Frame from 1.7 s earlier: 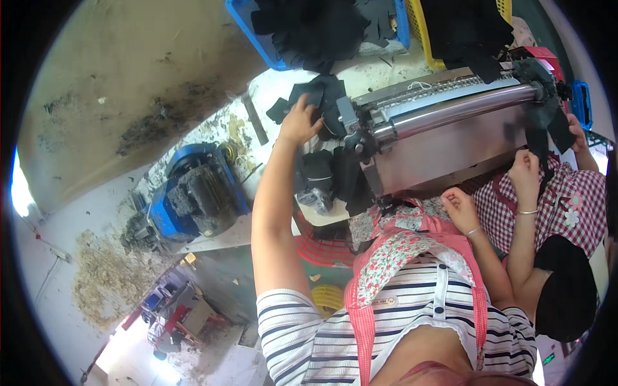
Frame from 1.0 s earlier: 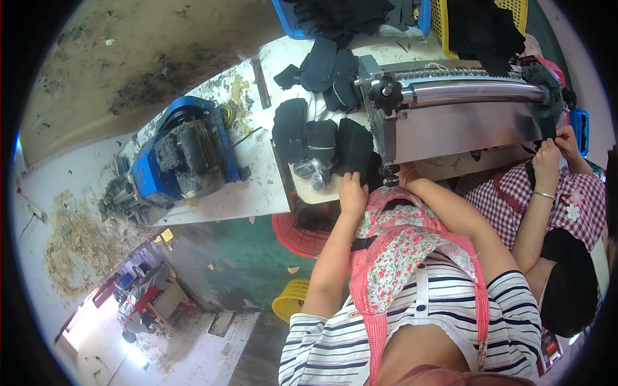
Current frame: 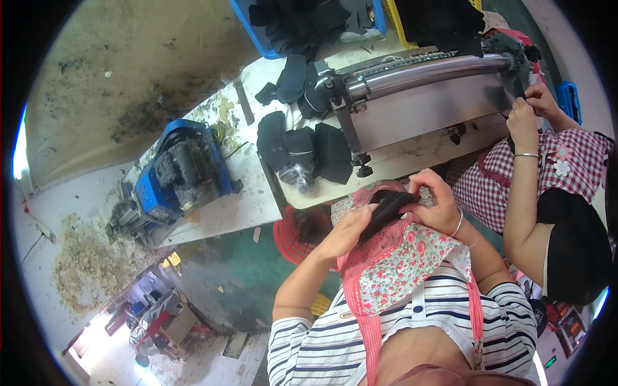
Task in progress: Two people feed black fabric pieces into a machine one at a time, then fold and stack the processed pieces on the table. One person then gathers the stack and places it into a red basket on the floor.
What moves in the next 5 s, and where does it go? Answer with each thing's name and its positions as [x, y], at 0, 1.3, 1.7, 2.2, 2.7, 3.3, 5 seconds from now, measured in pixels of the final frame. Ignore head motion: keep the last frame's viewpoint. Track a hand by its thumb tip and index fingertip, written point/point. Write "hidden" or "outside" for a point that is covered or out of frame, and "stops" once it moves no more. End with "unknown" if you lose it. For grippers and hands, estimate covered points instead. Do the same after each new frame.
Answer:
stack of black fabric pieces: [388, 207] [417, 188] [410, 170] [423, 167] [420, 187] [438, 169] [433, 162]
left hand: [371, 206]/[389, 211] [408, 203]/[393, 166] [409, 161]/[407, 152] [419, 182]/[411, 154] [397, 195]/[403, 179] [424, 179]/[420, 178] [423, 162]/[421, 154]
right hand: [404, 208]/[411, 189] [433, 181]/[433, 166] [413, 184]/[420, 176] [433, 166]/[444, 158] [432, 185]/[441, 176] [459, 143]/[442, 145] [445, 129]/[436, 138]

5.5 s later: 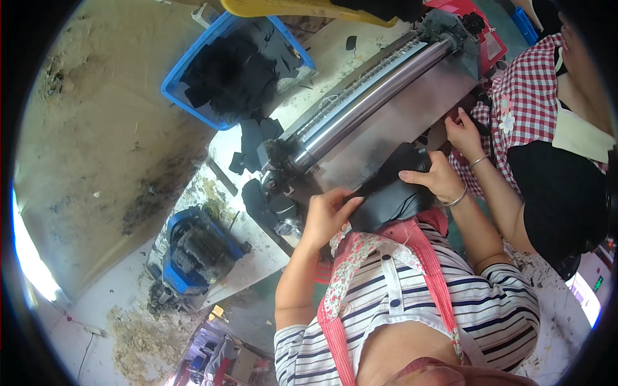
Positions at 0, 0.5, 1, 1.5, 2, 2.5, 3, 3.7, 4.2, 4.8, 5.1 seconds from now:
stack of black fabric pieces: [394, 191] [384, 205] [380, 191] [373, 199] [368, 192] [388, 165] [387, 172] [383, 165] [387, 160] [388, 153] [390, 164]
black fabric piece: hidden hidden hidden hidden [324, 177] [332, 133] [339, 101] [339, 88] [289, 111] [335, 93] [318, 85]
left hand: [358, 202]/[352, 195] [367, 211]/[363, 185] [374, 195]/[375, 181] [360, 191]/[351, 202] [342, 180]/[337, 171] [333, 161]/[327, 150] [328, 94]/[318, 87] [343, 123]/[342, 107] [292, 106]/[289, 102] [349, 109]/[339, 111] [306, 91]/[298, 81]
right hand: [403, 176]/[401, 160] [398, 188]/[394, 144] [389, 181]/[372, 180] [379, 183]/[366, 183] [373, 185]/[371, 169] [405, 153]/[406, 149] [398, 153]/[399, 145] [395, 141]/[402, 141] [404, 135]/[404, 138] [401, 129]/[415, 132] [405, 152]/[408, 142]

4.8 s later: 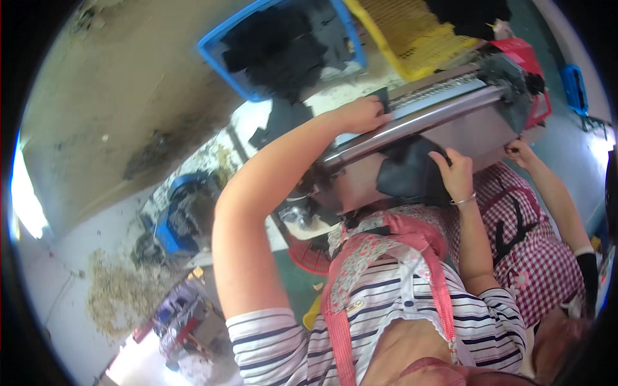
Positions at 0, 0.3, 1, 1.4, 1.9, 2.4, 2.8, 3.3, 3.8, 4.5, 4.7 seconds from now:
stack of black fabric pieces: [413, 174] [412, 185] [411, 197] [385, 203] [398, 197] [403, 193] [396, 192] [400, 187] [407, 186] [409, 187] [410, 181]
black fabric piece: [380, 99] [366, 88] [264, 177] [266, 178] [266, 178] [266, 178] [266, 178] [266, 178] hidden hidden hidden
black fabric piece: hidden hidden hidden hidden hidden hidden [420, 156] [400, 134] [380, 114] [385, 108] [374, 75]
left hand: [389, 120]/[377, 118] [353, 90]/[347, 78] [280, 197]/[271, 187] [363, 216]/[356, 194] [371, 183]/[380, 183] [397, 206]/[393, 185] [382, 203]/[383, 193] [360, 169]/[358, 151] [368, 104]/[357, 103] [369, 114]/[365, 106] [353, 87]/[363, 74]
right hand: [432, 156]/[445, 162] [430, 179]/[435, 170] [426, 197]/[426, 185] [405, 196]/[406, 186] [419, 177]/[418, 178] [425, 173]/[422, 174] [425, 175]/[422, 163] [420, 169]/[427, 171] [420, 166]/[427, 163] [422, 167]/[426, 165] [427, 165]/[432, 164]

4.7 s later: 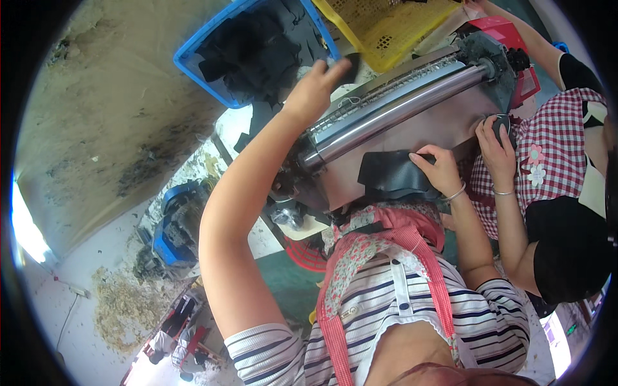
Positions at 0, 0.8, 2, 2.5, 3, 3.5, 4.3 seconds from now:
stack of black fabric pieces: [396, 175] [395, 171] [384, 202] [386, 186] [401, 170] [428, 184] [388, 157]
black fabric piece: [348, 69] [239, 121] [255, 193] [255, 193] [255, 193] [255, 193] hidden
left hand: [329, 84]/[338, 70] [244, 149]/[241, 133] [355, 188]/[350, 179] [356, 181]/[348, 171] [350, 138]/[337, 138] [344, 85]/[335, 89] [356, 103]/[351, 100]
right hand: [413, 156]/[417, 155] [414, 153]/[418, 151] [382, 187]/[383, 178] [394, 168]/[399, 166] [411, 158]/[415, 161] [412, 159]/[412, 162] [402, 135]/[413, 139]

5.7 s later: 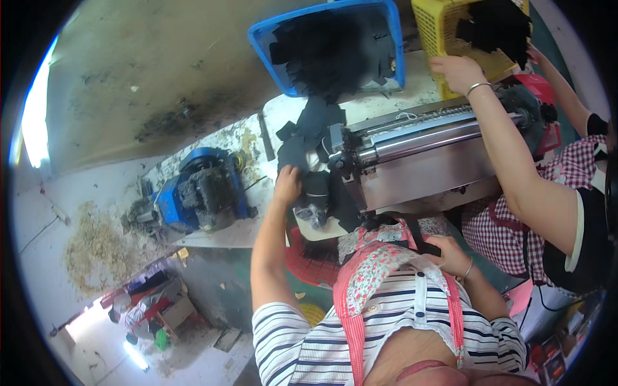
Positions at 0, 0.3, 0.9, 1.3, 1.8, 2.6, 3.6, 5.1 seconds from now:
stack of black fabric pieces: [417, 236] [430, 188] [432, 184] [440, 195] [435, 184] [452, 220] [453, 193] hidden
black fabric piece: [293, 157] [293, 157] [310, 151] [310, 151] [310, 151] hidden hidden hidden
black fabric piece: hidden hidden hidden hidden hidden [406, 117] hidden [285, 149]
left hand: [296, 175]/[296, 165] [297, 168]/[292, 165] [422, 126]/[410, 122] [430, 180]/[435, 163] [426, 153]/[422, 149] [405, 98]/[397, 94] [392, 93]/[407, 84] [292, 160]/[297, 147]
right hand: [423, 257]/[425, 244] [439, 201]/[437, 188] [441, 186]/[444, 191] [446, 191]/[449, 189] [445, 182]/[441, 185] [445, 212]/[446, 204] [453, 197]/[456, 180] [423, 194]/[425, 192]

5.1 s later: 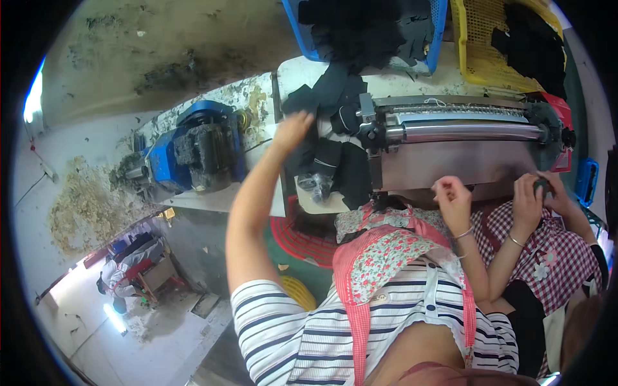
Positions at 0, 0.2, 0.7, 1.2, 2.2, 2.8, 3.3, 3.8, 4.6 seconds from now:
black fabric piece: [300, 111] [310, 120] [306, 130] stops
left hand: [307, 123]/[315, 110] [315, 145]/[310, 138] [363, 199]/[351, 186] [358, 187]/[349, 182] [362, 191]/[361, 186] [370, 195]/[368, 193] [371, 190]/[371, 190] [369, 189]/[369, 188] [360, 186]/[360, 188]
right hand: [440, 183]/[442, 182] [414, 201]/[417, 197] [367, 188]/[377, 179] [362, 185]/[384, 175] [363, 183]/[372, 175] [367, 188]/[382, 177] [370, 190]/[379, 190] [373, 190]/[380, 193] [361, 191]/[365, 192]

